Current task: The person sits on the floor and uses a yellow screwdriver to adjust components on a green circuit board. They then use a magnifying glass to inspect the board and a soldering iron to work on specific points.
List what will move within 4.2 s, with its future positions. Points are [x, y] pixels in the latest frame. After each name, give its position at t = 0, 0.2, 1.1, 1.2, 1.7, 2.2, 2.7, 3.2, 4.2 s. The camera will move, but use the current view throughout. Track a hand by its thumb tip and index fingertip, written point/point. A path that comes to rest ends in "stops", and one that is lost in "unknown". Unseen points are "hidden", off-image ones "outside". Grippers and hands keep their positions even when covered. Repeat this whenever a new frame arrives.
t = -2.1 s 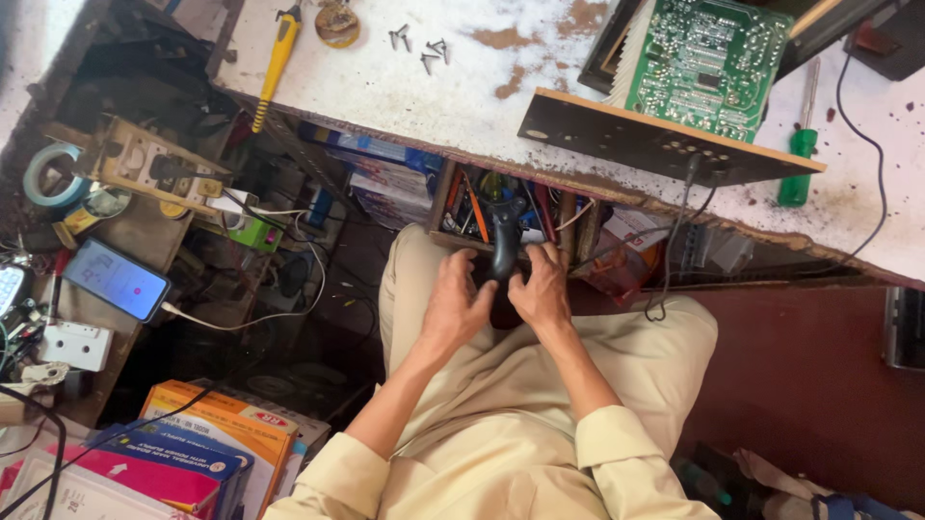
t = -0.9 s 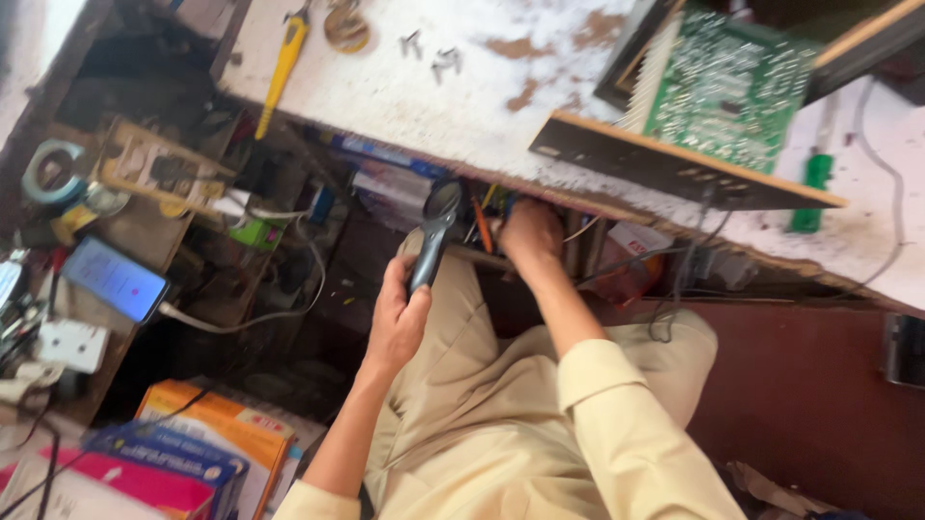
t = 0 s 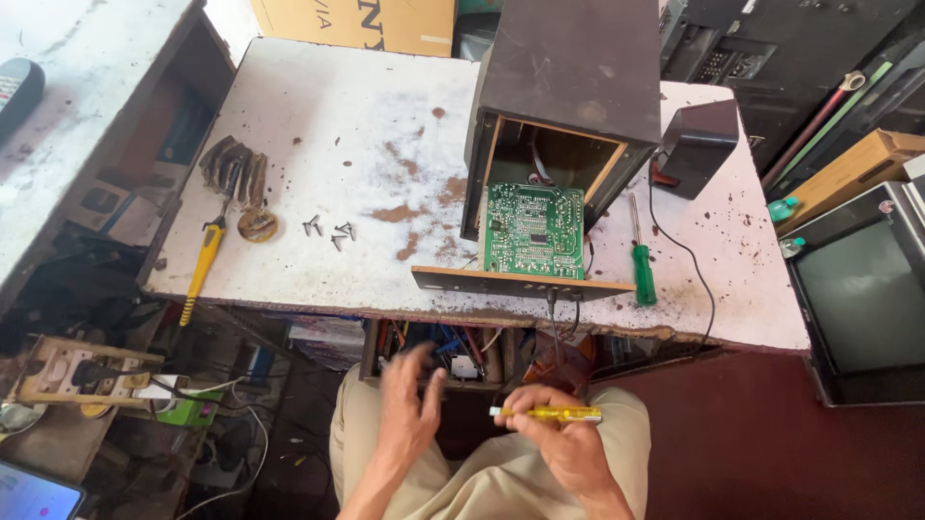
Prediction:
yellow screwdriver: [552, 413] [532, 414] [678, 419] [677, 424] [718, 400] [631, 317] [622, 332] [689, 367] [569, 302]
wooden tool drawer: [434, 351] [434, 351] [438, 354] [436, 352] [437, 330] hidden hidden hidden hidden
left hand: [441, 376]/[431, 350] [469, 411]/[470, 412] [447, 362]/[470, 366] [451, 358]/[470, 356] [457, 338]/[471, 340] [446, 282]/[442, 260] [443, 280]/[429, 253] [467, 282]/[440, 264] [477, 281]/[450, 266]
right hand: [512, 426]/[513, 417] [499, 419]/[496, 407] [641, 392]/[633, 374] [647, 400]/[638, 383] [695, 353]/[676, 338] [598, 293]/[619, 275] [593, 298]/[613, 287] [663, 325]/[670, 296] [527, 280]/[530, 273]

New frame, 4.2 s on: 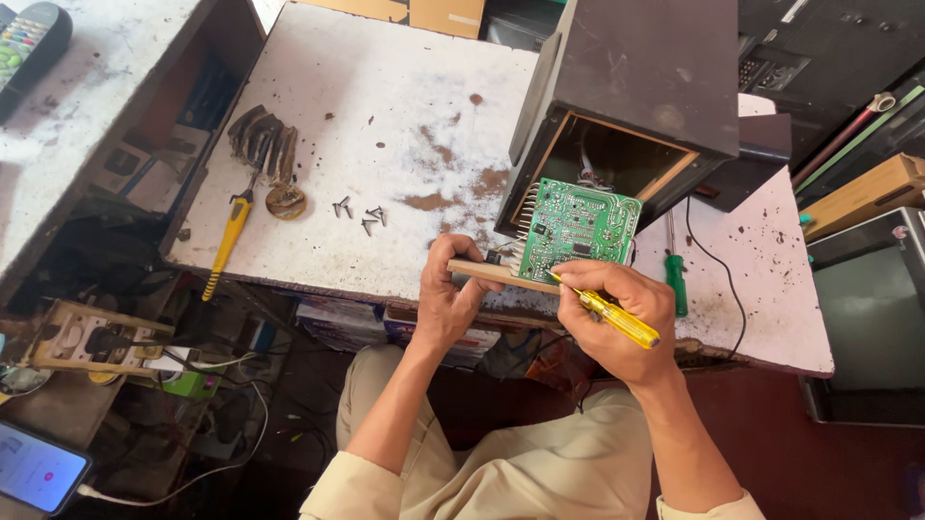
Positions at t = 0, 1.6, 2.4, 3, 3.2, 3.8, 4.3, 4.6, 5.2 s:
yellow screwdriver: [607, 311] [600, 306] [598, 306] [595, 306] [595, 306] [596, 300] [597, 296] stops
right hand: [563, 284]/[569, 278] [560, 280]/[565, 273] [559, 281]/[563, 273] [557, 281]/[561, 274] [556, 283]/[561, 273] [556, 266]/[566, 261] [559, 266]/[569, 261] [559, 264]/[569, 257] [563, 261]/[570, 253]

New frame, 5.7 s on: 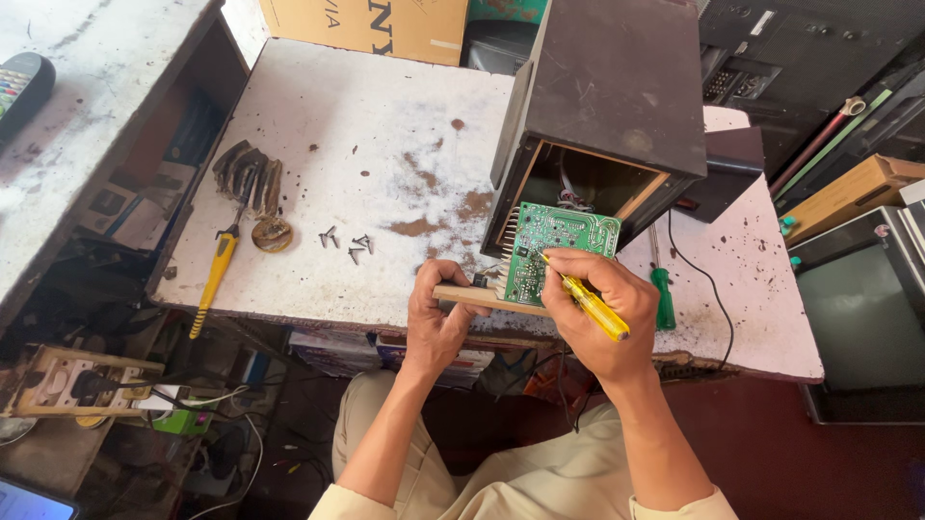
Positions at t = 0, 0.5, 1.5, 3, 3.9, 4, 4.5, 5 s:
yellow screwdriver: [587, 299] [584, 297] [583, 294] [589, 327] stops
right hand: [550, 272]/[557, 263] [548, 270]/[555, 260] [548, 268]/[554, 253] [549, 307]/[555, 301] stops

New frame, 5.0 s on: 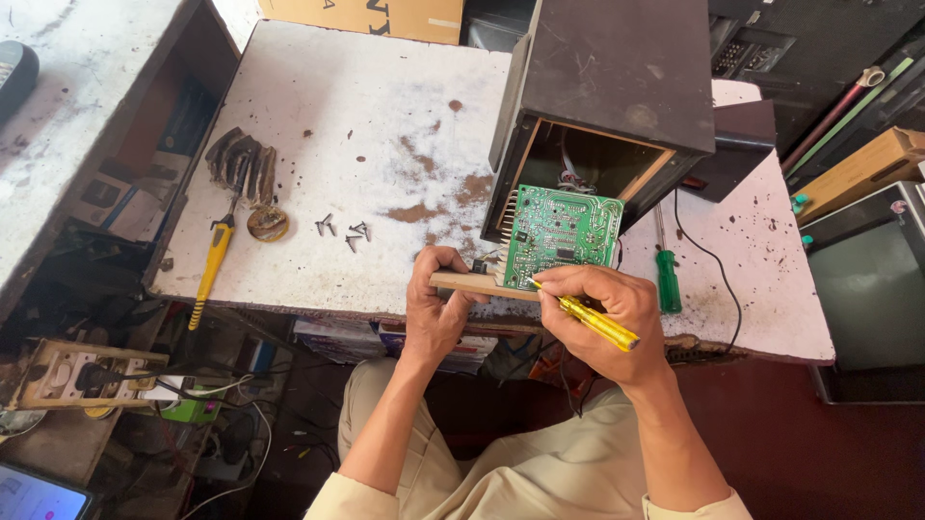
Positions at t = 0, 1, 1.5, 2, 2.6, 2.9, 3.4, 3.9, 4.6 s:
yellow screwdriver: [587, 315] [588, 312] [586, 311] [586, 310] [585, 311] [586, 311] [585, 309] [583, 309] [613, 356]
right hand: [546, 297]/[551, 291] [546, 291]/[552, 285] [546, 287]/[550, 281] [546, 287]/[552, 281] [545, 288]/[550, 283] [545, 288]/[550, 282] [544, 288]/[549, 282] [544, 289]/[549, 282] [588, 328]/[572, 326]

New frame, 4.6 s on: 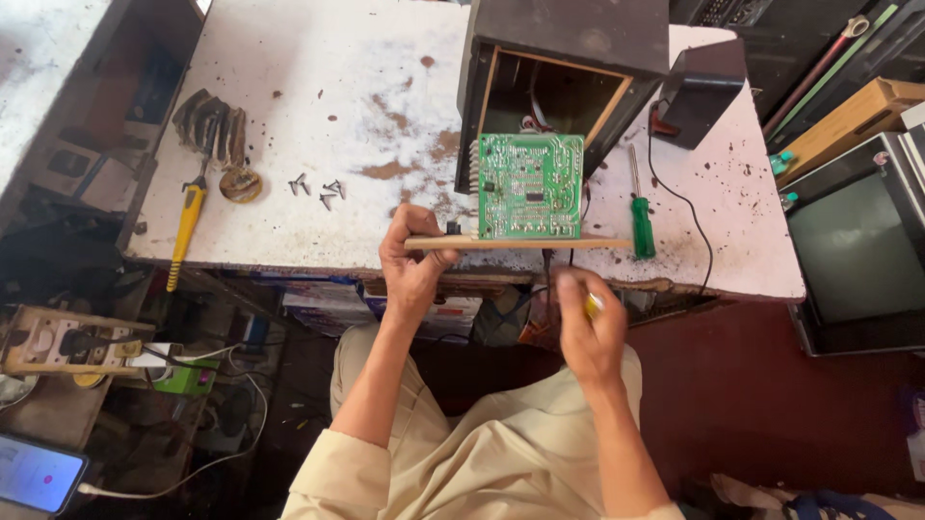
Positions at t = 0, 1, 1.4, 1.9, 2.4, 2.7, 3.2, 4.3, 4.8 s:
yellow screwdriver: [591, 303] [543, 298] [572, 278] [571, 272] [575, 274] [580, 267] [572, 272] [579, 284] [581, 276]
black cable with plug: [548, 286] [520, 275] [543, 265] [541, 266] [540, 268] [540, 277] [541, 271] [547, 265] [548, 267]
left hand: [458, 251]/[437, 238] [442, 226]/[431, 235] [439, 226]/[425, 238] [438, 229]/[428, 237] [436, 234]/[434, 238] [437, 235]/[430, 242] [446, 246]/[440, 233] [443, 234]/[432, 240] [432, 235]/[431, 237]
right hand: [565, 277]/[552, 278] [525, 265]/[510, 266] [550, 251]/[532, 278] [549, 247]/[532, 275] [550, 248]/[532, 279] [560, 243]/[538, 270] [547, 247]/[523, 255] [549, 260]/[528, 266] [553, 252]/[534, 271]

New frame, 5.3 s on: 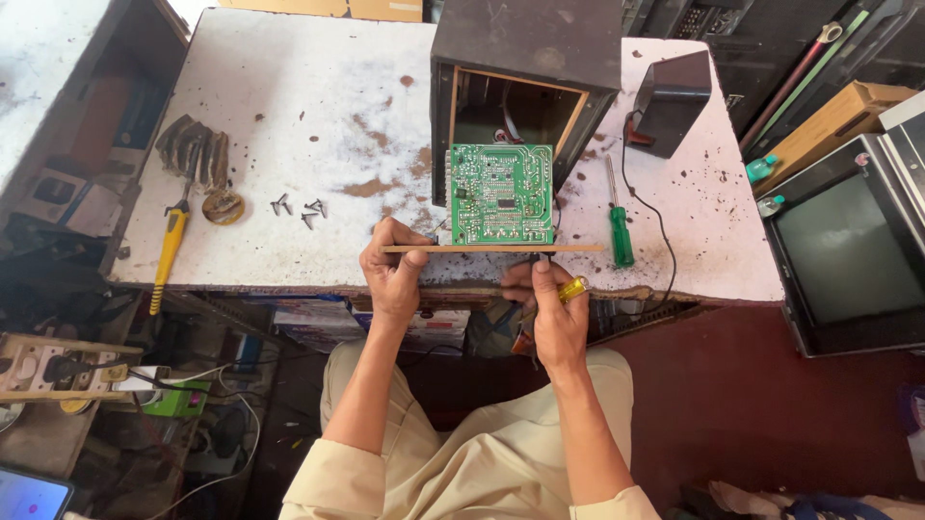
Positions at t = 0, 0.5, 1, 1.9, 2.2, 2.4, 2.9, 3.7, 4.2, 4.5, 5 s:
right hand: [543, 264]/[516, 274] [534, 261]/[515, 277] [534, 264]/[512, 261] [544, 260]/[530, 287] [547, 258]/[528, 281] [548, 261]/[528, 280] [552, 261]/[522, 272] [552, 260]/[522, 269] [556, 255]/[527, 261] [553, 250]/[523, 259] [548, 253]/[531, 274]

